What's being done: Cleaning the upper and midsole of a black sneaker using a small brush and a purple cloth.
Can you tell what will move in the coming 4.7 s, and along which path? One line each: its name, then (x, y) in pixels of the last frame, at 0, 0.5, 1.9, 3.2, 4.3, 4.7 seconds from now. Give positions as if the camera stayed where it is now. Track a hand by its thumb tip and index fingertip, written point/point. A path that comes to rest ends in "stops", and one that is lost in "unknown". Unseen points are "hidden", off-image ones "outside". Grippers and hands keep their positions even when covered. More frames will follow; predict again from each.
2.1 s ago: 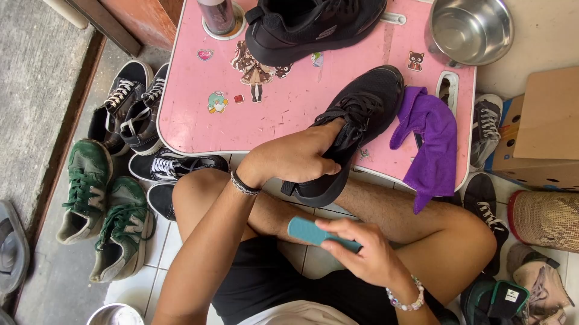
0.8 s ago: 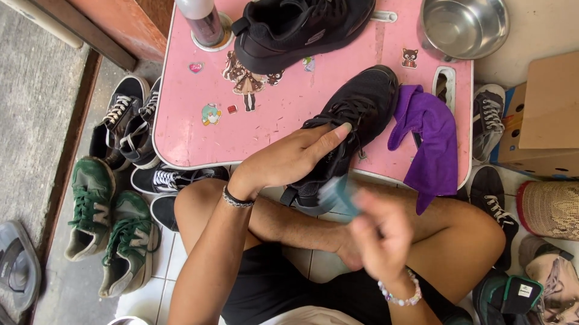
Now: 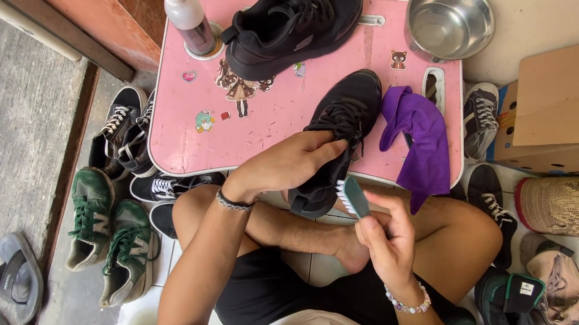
black sneaker: (340, 134) (346, 141) (359, 160) (362, 152) (357, 155) (318, 125)
small teal brush: (356, 202) (364, 197) (371, 183) (389, 173) (368, 208) (376, 186)
left hand: (338, 146)/(337, 165) (328, 170)/(346, 117) (386, 156)/(394, 144) (388, 152)/(393, 136) (333, 201)/(329, 196) (326, 195)/(324, 162)
right hand: (365, 220)/(363, 195) (373, 220)/(370, 190) (404, 198)/(372, 182) (419, 194)/(394, 176) (400, 223)/(384, 204) (393, 205)/(384, 180)

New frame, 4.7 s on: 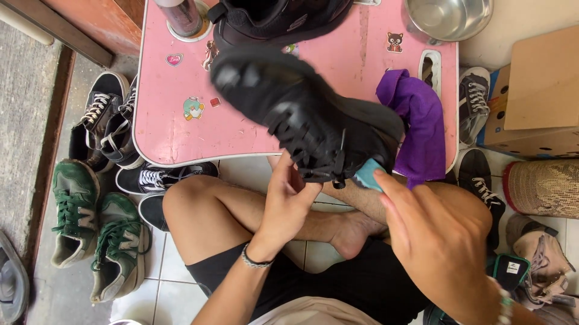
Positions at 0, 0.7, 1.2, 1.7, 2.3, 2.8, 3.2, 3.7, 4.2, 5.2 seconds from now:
black sneaker: (308, 113) (303, 144) (296, 132) (295, 122) (310, 139) (313, 140) (330, 160) (325, 159) (325, 155) (330, 167)
small teal brush: (371, 177) (364, 177) (369, 174) (398, 169) (385, 158) (375, 203) (396, 165) (361, 164) (339, 183) (344, 178)
left hand: (319, 187)/(316, 152) (325, 181)/(333, 172) (322, 168)/(333, 152) (302, 160)/(302, 156) (323, 181)/(309, 173) (315, 181)/(308, 139) (345, 133)/(325, 146) (311, 133)/(304, 154) (310, 124)/(302, 153) (311, 131)/(303, 159)
right hand: (389, 195)/(379, 170) (361, 187)/(364, 171) (378, 201)/(378, 180) (415, 199)/(411, 180) (395, 184)/(389, 170) (353, 219)/(350, 209) (396, 185)/(379, 175) (368, 185)/(374, 177) (348, 201)/(352, 193) (350, 196)/(355, 193)

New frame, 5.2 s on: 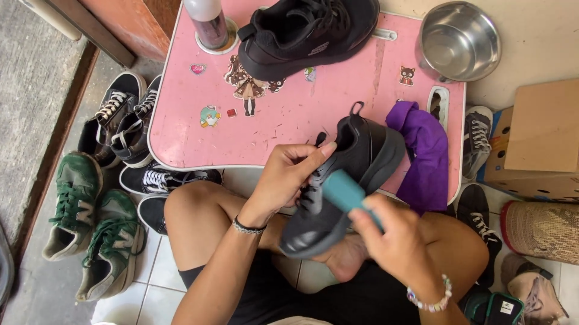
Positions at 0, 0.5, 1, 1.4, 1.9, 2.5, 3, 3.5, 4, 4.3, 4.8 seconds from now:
black sneaker: (339, 185) (335, 188) (337, 190) (340, 191) (345, 192) (339, 195) (338, 194) (337, 194) (341, 191) (336, 183) (327, 174)
small teal brush: (351, 197) (364, 182) (360, 183) (355, 189) (348, 196) (360, 191) (369, 172) (395, 150) (401, 152) (361, 186) (379, 175)
left hand: (325, 149)/(314, 175) (314, 153)/(317, 174) (318, 159)/(322, 176) (314, 167)/(315, 186) (318, 173)/(321, 188) (314, 176)/(319, 188) (308, 172)/(315, 187) (309, 172)/(315, 186) (315, 175)/(320, 185) (316, 180)/(318, 187) (355, 197)/(343, 177)
right hand: (356, 215)/(361, 212) (365, 199)/(373, 193) (362, 201)/(368, 198) (362, 206)/(370, 201) (354, 215)/(364, 213) (370, 212)/(373, 205) (377, 195)/(383, 190) (399, 171)/(410, 170) (404, 172)/(413, 170) (372, 210)/(374, 207) (383, 196)/(388, 191)

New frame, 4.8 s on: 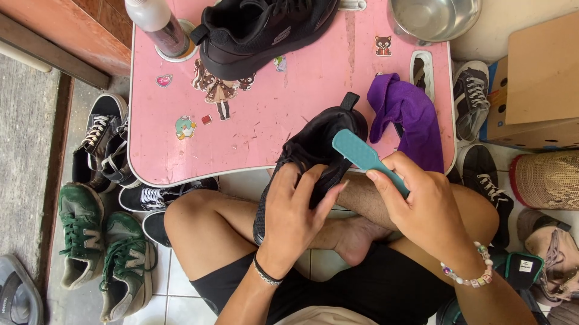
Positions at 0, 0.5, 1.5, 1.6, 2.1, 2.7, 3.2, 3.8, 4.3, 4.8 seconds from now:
small teal brush: (367, 159) (351, 203) (379, 160) (375, 158) (375, 188) (365, 189) (400, 147) (387, 162) (366, 163) (322, 230)
left hand: (343, 187)/(327, 167) (324, 197)/(327, 178) (332, 192)/(343, 179) (332, 191)/(342, 178) (336, 193)/(343, 175) (337, 193)/(341, 177) (339, 194)/(342, 179) (341, 195)/(343, 180) (330, 173)/(332, 170) (298, 164)/(299, 163)
right hand: (374, 180)/(378, 174) (367, 221)/(368, 224) (390, 174)/(405, 181) (385, 173)/(405, 186) (387, 207)/(395, 201) (379, 203)/(392, 203) (401, 169)/(408, 166) (391, 184)/(399, 179) (373, 184)/(369, 189) (328, 239)/(338, 238)

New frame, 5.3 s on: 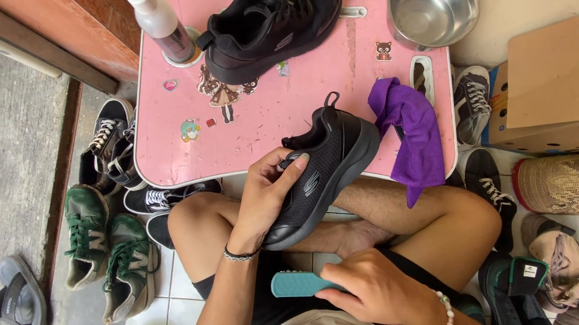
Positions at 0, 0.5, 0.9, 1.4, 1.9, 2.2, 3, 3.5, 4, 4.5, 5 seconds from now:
black sneaker: (318, 176) (323, 172) (325, 177) (332, 176) (322, 161) (320, 164) (321, 169) (322, 170) (321, 170) (300, 180) (304, 173)
small teal brush: (304, 284) (306, 270) (317, 287) (364, 207) (357, 195) (330, 210) (322, 185) (342, 173) (412, 123) (303, 95) (303, 95)
purple cloth: (413, 135) (413, 135) (413, 135) (413, 135) (413, 135) (413, 135) (413, 135) (413, 135) (413, 135) (413, 135) (434, 131)
left hand: (303, 163)/(306, 165) (310, 174)/(309, 160) (304, 169)/(309, 165) (319, 184)/(317, 163) (318, 180)/(308, 149) (314, 175)/(303, 151) (313, 161)/(313, 149) (310, 151)/(309, 141) (305, 154)/(305, 147) (267, 162)/(272, 159) (274, 164)/(275, 153)
right hand: (324, 295)/(336, 286) (322, 283)/(328, 272) (354, 309)/(344, 287) (386, 235)/(393, 211) (374, 222)/(366, 214) (344, 234)/(339, 222) (351, 202)/(344, 187) (366, 193)/(362, 177) (424, 147)/(433, 137) (382, 116)/(385, 96) (446, 101)/(459, 84)

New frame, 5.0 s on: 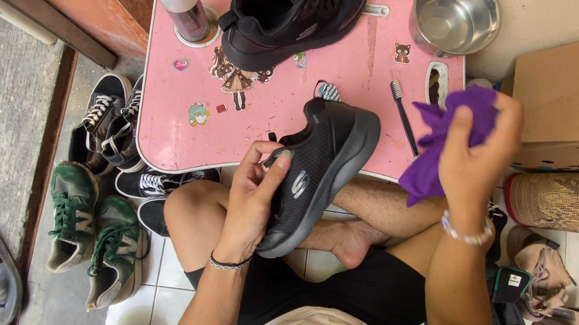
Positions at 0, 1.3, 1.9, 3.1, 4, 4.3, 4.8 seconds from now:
black sneaker: (315, 173) (340, 165) (345, 163) (353, 173) (368, 198) (349, 152) (384, 73)
purple cloth: (448, 140) (368, 200) (373, 203) (386, 225) (408, 273) (429, 180) (439, 104)
left hand: (285, 162)/(286, 150) (333, 186)/(316, 162) (335, 187)/(321, 160) (339, 191)/(324, 169) (350, 209)/(348, 184) (346, 125)/(347, 106) (371, 51)/(356, 12)
right hand: (463, 111)/(479, 95) (353, 190)/(364, 183) (354, 192)/(366, 186) (365, 207)/(375, 199) (366, 225)/(382, 219) (377, 137)/(403, 107) (412, 82)/(386, 65)

